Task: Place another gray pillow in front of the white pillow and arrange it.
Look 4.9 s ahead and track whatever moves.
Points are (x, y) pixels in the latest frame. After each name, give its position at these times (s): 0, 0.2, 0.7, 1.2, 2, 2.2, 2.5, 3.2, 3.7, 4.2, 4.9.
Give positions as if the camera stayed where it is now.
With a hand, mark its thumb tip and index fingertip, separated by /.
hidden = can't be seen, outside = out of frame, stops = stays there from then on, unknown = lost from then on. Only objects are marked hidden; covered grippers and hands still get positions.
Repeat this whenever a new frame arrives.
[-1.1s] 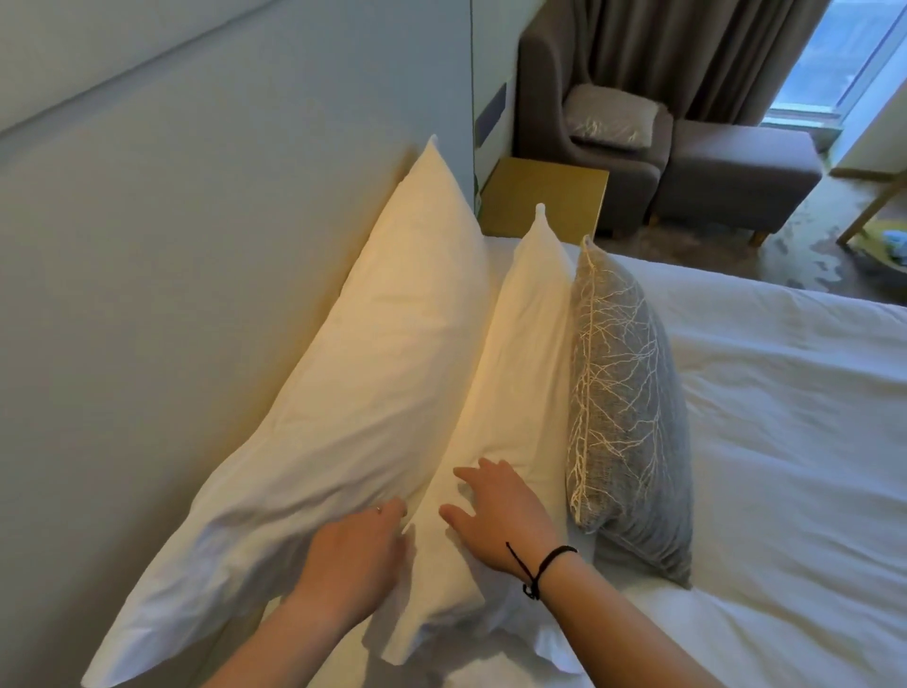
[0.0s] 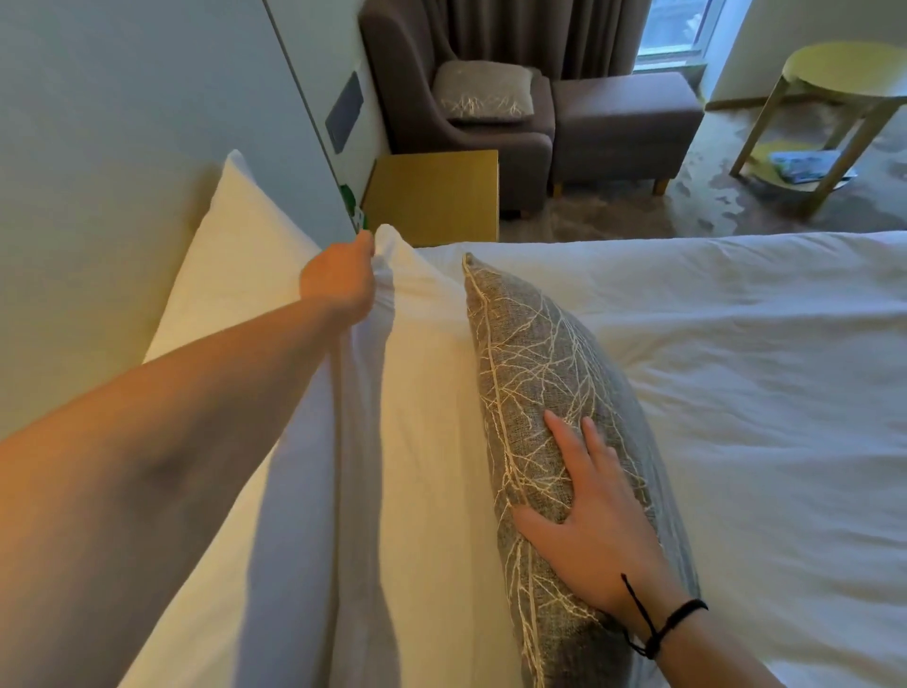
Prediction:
gray pillow with branch pattern: (567, 461) (577, 469) (579, 493) (483, 488) (514, 503) (513, 503) (508, 545) stops
smaller white pillow: (418, 489) (380, 557) (380, 557) (380, 557) (380, 557) (380, 557) (380, 557) (396, 600) (371, 624) (392, 602) (390, 588)
left hand: (353, 273)/(362, 255) (378, 296)/(369, 271) (565, 497)/(528, 416) (417, 526)/(432, 461) outside/(330, 651) outside outside outside outside outside outside
right hand: (513, 507)/(554, 407) (516, 517)/(554, 413) (614, 442)/(627, 414) (523, 459)/(533, 426) (491, 539)/(550, 470) (382, 607)/(447, 477) (310, 636)/(294, 587) outside (293, 555)/(298, 554) (336, 546)/(355, 532) (401, 399)/(405, 399)

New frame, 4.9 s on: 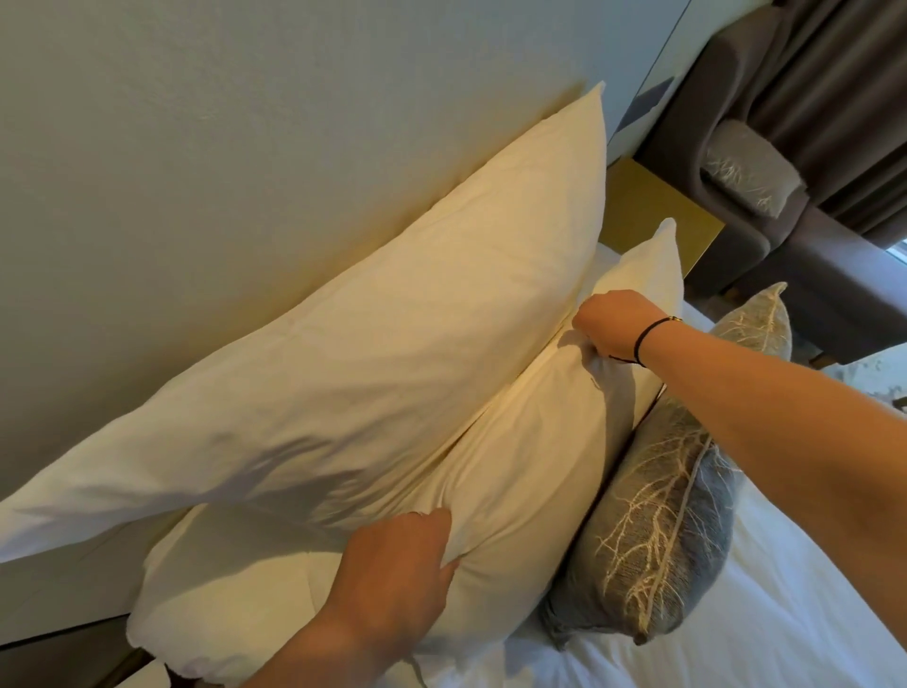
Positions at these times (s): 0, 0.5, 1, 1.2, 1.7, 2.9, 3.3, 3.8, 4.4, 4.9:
gray pillow with branch pattern: (677, 468) (677, 468) (677, 468) (677, 468) (704, 491) (704, 468) (660, 460) (642, 443) (729, 470) (727, 508)
smaller white pillow: (546, 440) (548, 451) (542, 472) (537, 480) (588, 474) (768, 364) (768, 364) (768, 364) (768, 364) (600, 587)
left hand: (468, 540)/(445, 521) (473, 579)/(437, 557) (451, 505)/(426, 503) (403, 503)/(380, 540) (487, 458)/(480, 448) (806, 423)/(742, 366) (686, 427)/(707, 392) (679, 405)/(676, 369) (469, 585)/(428, 499) (370, 589)/(340, 593)
right hand: (607, 341)/(608, 343) (609, 357)/(605, 342) (569, 402)/(564, 381) (535, 478)/(532, 435) (708, 442)/(761, 409) (762, 472)/(740, 455) (683, 488)/(668, 485) (661, 458)/(631, 464) (622, 504)/(709, 476) (591, 528)/(685, 481)

